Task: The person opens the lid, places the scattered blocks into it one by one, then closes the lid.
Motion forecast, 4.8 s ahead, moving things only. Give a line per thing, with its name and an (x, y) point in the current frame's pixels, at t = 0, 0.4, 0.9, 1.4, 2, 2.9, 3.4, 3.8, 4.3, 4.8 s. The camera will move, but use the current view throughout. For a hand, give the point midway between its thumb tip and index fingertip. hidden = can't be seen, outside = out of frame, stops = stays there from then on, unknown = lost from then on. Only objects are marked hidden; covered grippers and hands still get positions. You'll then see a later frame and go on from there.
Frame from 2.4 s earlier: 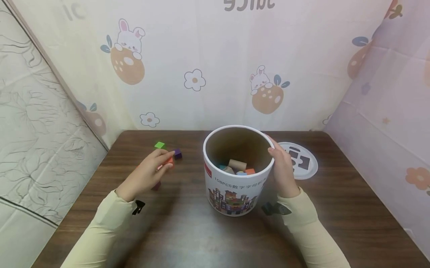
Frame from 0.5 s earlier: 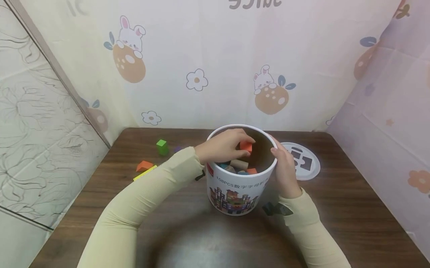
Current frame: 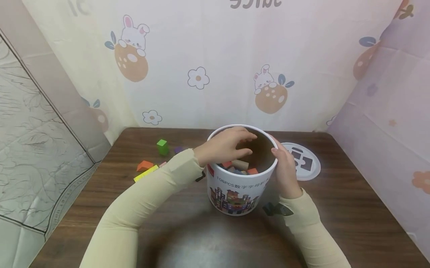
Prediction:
green rectangular block: (163, 147) (163, 147) (163, 147) (163, 147) (163, 143) (171, 131) (193, 119) (219, 126) (239, 135) (241, 150)
left hand: (261, 145) (245, 128) (201, 114) (174, 129) (169, 141) (178, 127) (200, 115) (226, 123) (249, 133) (252, 138)

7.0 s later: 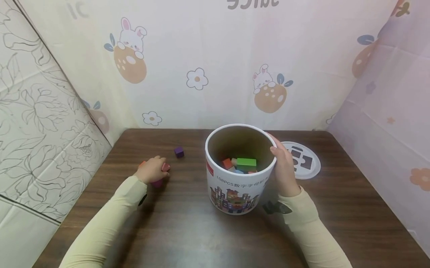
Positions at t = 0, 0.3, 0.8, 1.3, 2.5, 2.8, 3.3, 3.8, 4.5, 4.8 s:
pink block: (165, 167) (166, 166) (166, 163) (176, 150) (237, 136) (246, 138) (246, 149) hidden hidden hidden
left hand: (172, 167) (172, 168) (175, 164) (184, 151) (245, 138) (253, 142) (253, 150) (253, 147) (212, 139) (187, 152)

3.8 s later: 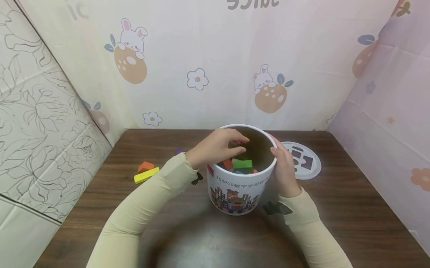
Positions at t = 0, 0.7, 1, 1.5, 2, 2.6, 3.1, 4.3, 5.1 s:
magenta cube block: (157, 183) (157, 183) (157, 183) (157, 180) (157, 180) (167, 169) (181, 147) (250, 133) hidden
left hand: (253, 147) (212, 139) (188, 152) (167, 179) (163, 182) (175, 168) (188, 149) (258, 136) (256, 134)

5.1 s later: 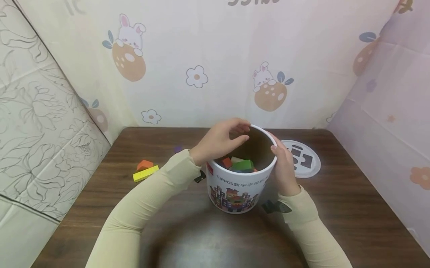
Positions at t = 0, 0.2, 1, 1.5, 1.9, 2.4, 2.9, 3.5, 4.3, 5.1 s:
long yellow block: (146, 173) (146, 173) (146, 173) (146, 173) (151, 172) (156, 166) (167, 148) (213, 128) (256, 151) (230, 168)
left hand: (256, 133) (249, 130) (182, 140) (159, 168) (156, 173) (161, 167) (175, 149) (220, 131) (263, 151) (251, 141)

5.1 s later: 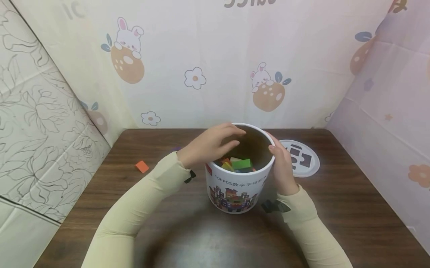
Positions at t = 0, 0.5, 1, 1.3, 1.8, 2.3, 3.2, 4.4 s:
orange arch block: (142, 166) (142, 166) (142, 166) (142, 166) (141, 166) (142, 166) (158, 147) (252, 140)
left hand: (248, 140) (193, 128) (151, 148) (149, 157) (149, 165) (149, 165) (166, 147) (260, 142)

